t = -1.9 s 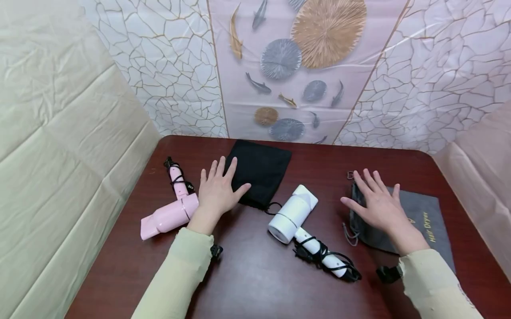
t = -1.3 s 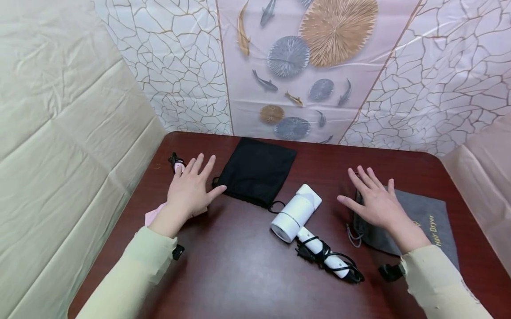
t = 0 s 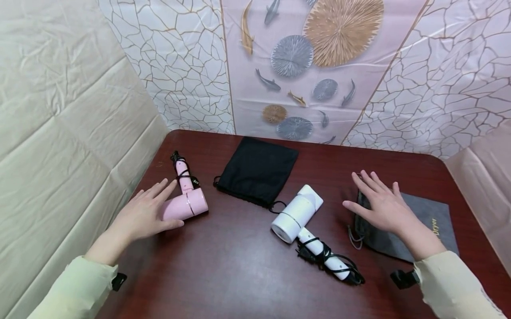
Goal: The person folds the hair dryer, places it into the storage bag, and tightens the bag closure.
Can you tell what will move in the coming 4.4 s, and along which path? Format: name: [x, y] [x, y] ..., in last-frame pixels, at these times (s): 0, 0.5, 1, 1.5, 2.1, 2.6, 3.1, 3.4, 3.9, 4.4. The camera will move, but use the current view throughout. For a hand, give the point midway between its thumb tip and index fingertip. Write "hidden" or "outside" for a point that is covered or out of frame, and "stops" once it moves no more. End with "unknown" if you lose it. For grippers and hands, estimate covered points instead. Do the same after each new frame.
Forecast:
pink hair dryer: [185, 200] [185, 200] [185, 200] [184, 201] [187, 197] [204, 193] [235, 194] [249, 196] [264, 201] [272, 204]
left hand: [186, 201] [188, 204] [188, 205] [189, 206] [192, 201] [209, 197] [237, 196] [252, 199] [264, 204] [271, 209]

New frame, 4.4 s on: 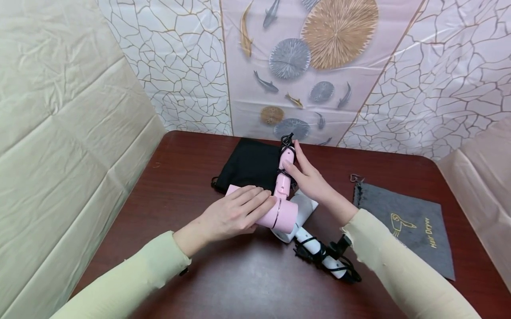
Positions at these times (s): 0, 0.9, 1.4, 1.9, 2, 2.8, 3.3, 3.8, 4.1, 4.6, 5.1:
pink hair dryer: [271, 203] [272, 201] [275, 203] [275, 203] [275, 204] [271, 203] [264, 204] [236, 203] [228, 206] [228, 215] [233, 220]
left hand: [270, 208] [272, 204] [280, 211] [278, 212] [278, 211] [277, 211] [268, 210] [243, 206] [236, 211] [234, 220] [238, 225]
right hand: [295, 151] [287, 144] [277, 155] [274, 156] [274, 157] [261, 165] [261, 161] [287, 158] unknown

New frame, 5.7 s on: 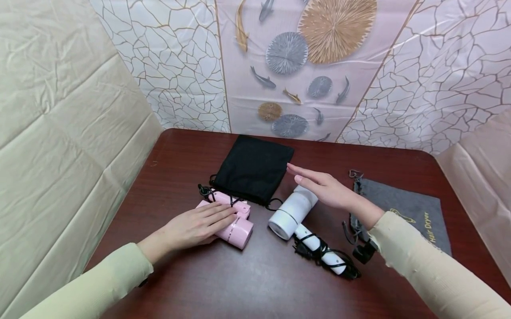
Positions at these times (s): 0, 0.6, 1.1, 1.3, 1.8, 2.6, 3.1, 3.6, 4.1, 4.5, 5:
pink hair dryer: [228, 218] [224, 217] [222, 218] [222, 218] [222, 215] [220, 211] [216, 209] [215, 207] [210, 203] stops
black drawstring bag: [253, 169] [253, 169] [253, 169] [253, 169] [254, 169] [262, 166] stops
left hand: [231, 223] [225, 224] [232, 221] [239, 224] [241, 228] [227, 228] [225, 220] [226, 216] [209, 212] stops
right hand: [297, 172] [294, 171] [277, 175] [270, 181] [258, 189] [268, 183] [271, 172] [272, 165] [276, 170] [270, 183] [263, 190]

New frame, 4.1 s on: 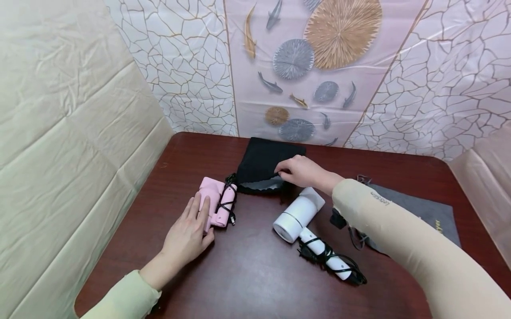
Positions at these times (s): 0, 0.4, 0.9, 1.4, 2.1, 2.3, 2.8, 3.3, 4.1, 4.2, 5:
pink hair dryer: [216, 204] [216, 203] [216, 203] [216, 203] [214, 200] [217, 198] [244, 200] [258, 198] [258, 200] [258, 200] [253, 192]
left hand: [216, 212] [216, 212] [215, 211] [212, 211] [208, 206] [209, 204] [236, 206] [252, 204] [252, 205] [252, 205] [248, 197]
right hand: [282, 173] [276, 186] [269, 193] [270, 181] [273, 169] [272, 166] [273, 163] [274, 164] [275, 163] [275, 164] [276, 172]

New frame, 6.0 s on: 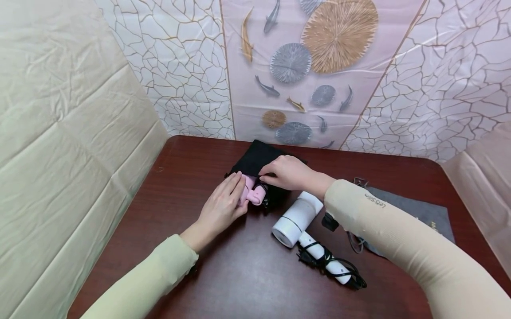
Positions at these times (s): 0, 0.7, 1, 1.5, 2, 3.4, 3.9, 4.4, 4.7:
right hand: [266, 178] [270, 186] [269, 186] [268, 186] [266, 190] [262, 186] stops

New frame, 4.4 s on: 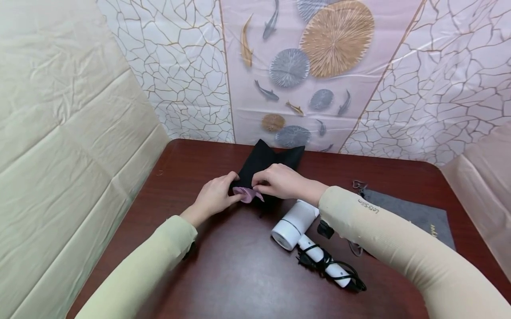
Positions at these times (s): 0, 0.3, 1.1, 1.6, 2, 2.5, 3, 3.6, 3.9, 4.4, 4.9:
black drawstring bag: [267, 171] [267, 168] [269, 168] [270, 167] [269, 169] [262, 173] [257, 177] [253, 177] stops
left hand: [246, 188] [249, 187] [245, 189] [243, 189] [240, 184] [237, 180] [228, 193] [225, 202] stops
right hand: [260, 188] [263, 188] [272, 184] [272, 183] [275, 179] [276, 181] [281, 202] [278, 208] [279, 205] [285, 203] [279, 192]

